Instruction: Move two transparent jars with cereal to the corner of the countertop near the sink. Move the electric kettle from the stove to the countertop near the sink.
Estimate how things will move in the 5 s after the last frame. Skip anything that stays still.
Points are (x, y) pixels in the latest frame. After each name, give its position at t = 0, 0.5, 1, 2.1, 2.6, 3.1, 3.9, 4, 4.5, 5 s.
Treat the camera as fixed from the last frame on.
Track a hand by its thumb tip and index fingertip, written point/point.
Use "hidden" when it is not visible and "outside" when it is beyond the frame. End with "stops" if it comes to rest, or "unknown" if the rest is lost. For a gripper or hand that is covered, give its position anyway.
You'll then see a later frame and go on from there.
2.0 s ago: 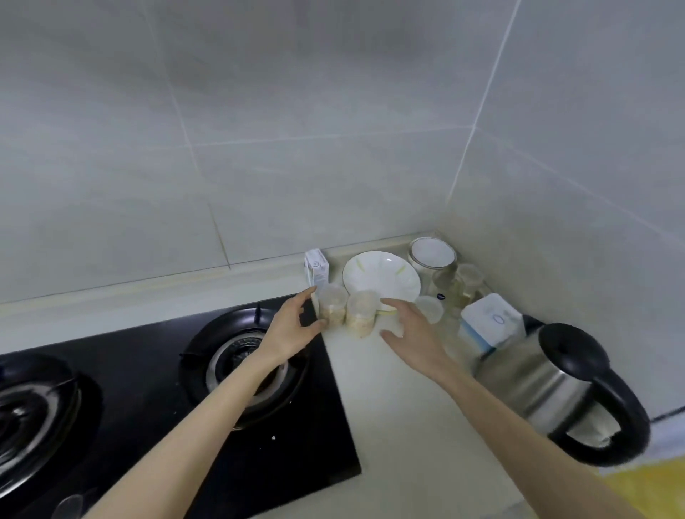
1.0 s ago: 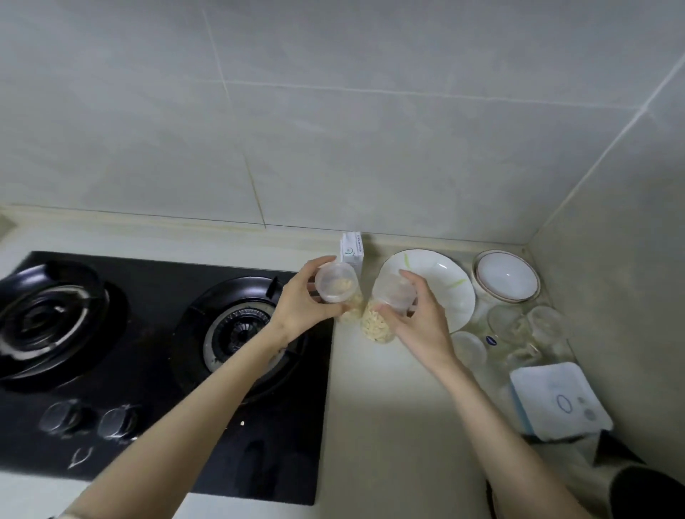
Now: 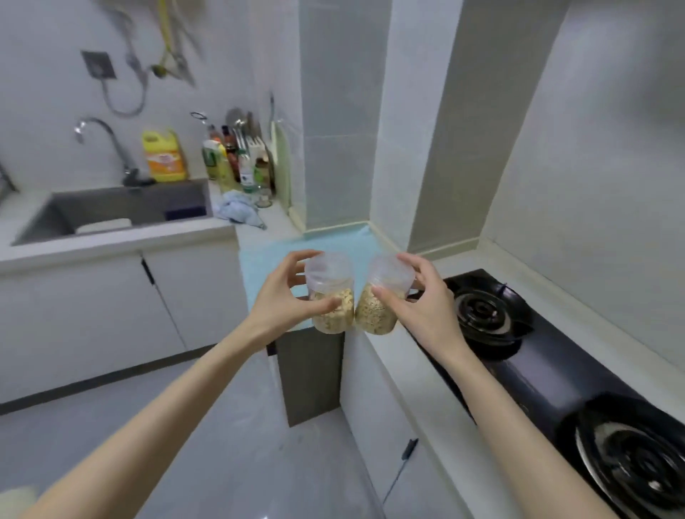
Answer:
transparent cereal jar: (331, 293) (7, 285) outside outside outside outside outside outside outside hidden
transparent cereal jar: (383, 295) (107, 271) outside outside outside outside outside outside outside hidden
left hand: (340, 302)/(324, 254) (45, 290)/(10, 253) outside outside outside outside outside outside outside outside
right hand: (374, 288)/(395, 254) (80, 264)/(100, 230) outside outside outside outside outside outside outside outside

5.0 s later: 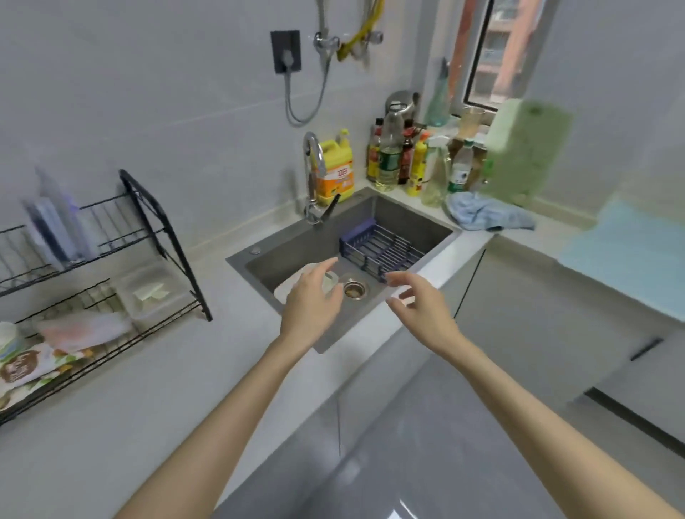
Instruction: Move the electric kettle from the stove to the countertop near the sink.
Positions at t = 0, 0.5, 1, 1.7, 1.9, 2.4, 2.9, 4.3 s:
left hand: (338, 281)/(336, 255) (551, 247)/(553, 226) outside outside outside outside outside outside
right hand: (389, 297)/(385, 276) (598, 279)/(601, 261) outside outside outside outside outside outside

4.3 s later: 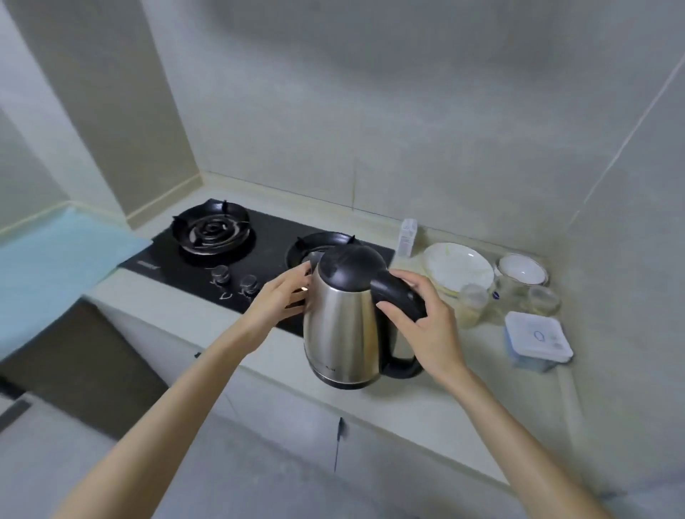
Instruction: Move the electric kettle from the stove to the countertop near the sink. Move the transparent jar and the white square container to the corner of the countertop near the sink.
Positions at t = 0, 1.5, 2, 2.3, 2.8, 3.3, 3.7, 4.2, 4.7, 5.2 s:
steel electric kettle: (351, 317) outside outside hidden hidden hidden hidden hidden hidden hidden
left hand: (306, 267)/(321, 260) outside unknown
right hand: (380, 307)/(389, 276) outside unknown

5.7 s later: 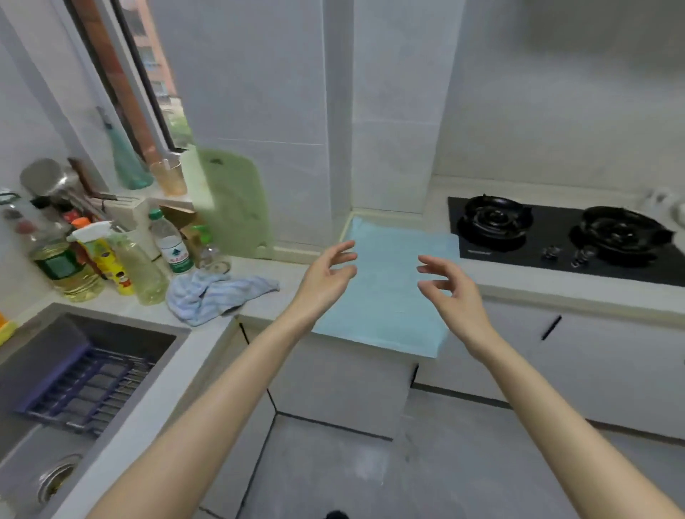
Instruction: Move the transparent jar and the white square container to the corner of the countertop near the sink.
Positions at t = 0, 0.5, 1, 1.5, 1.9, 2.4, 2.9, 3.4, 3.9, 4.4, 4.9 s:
left hand: (351, 266)/(355, 240) (557, 231)/(565, 213) outside outside outside outside outside outside outside outside outside
right hand: (421, 283)/(418, 258) (618, 260)/(623, 238) outside outside outside outside outside outside outside outside outside

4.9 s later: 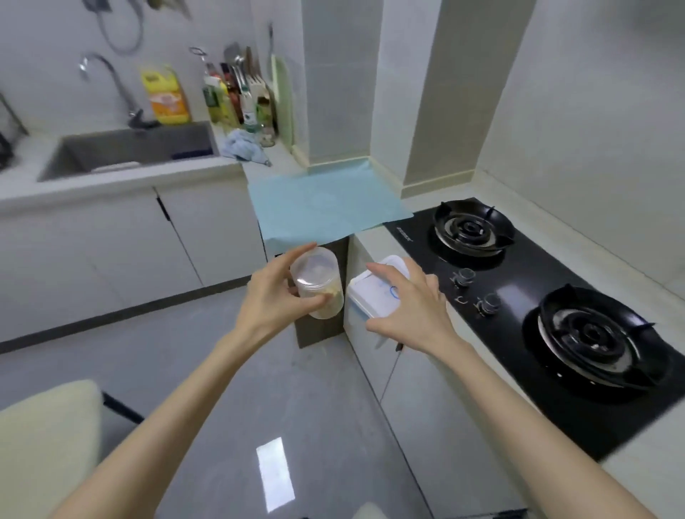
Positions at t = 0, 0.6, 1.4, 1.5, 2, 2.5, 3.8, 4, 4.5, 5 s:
transparent cereal jar: (319, 284) (90, 237) outside outside outside outside outside outside outside outside
white-lidded square container: (378, 293) (143, 210) outside outside outside outside outside stops
left hand: (330, 296)/(319, 243) (85, 228)/(49, 190) outside outside outside outside outside outside outside outside
right hand: (369, 320)/(368, 263) (140, 229)/(123, 187) outside outside outside outside outside outside outside outside

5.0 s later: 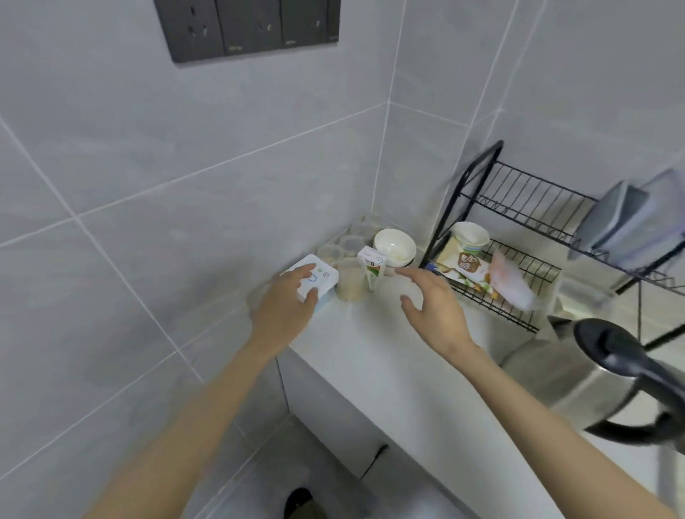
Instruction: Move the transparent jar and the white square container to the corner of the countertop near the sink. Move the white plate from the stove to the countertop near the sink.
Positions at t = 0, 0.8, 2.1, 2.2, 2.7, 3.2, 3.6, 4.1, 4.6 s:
left hand: (312, 288)/(312, 265) outside unknown
right hand: (405, 298)/(397, 270) outside unknown

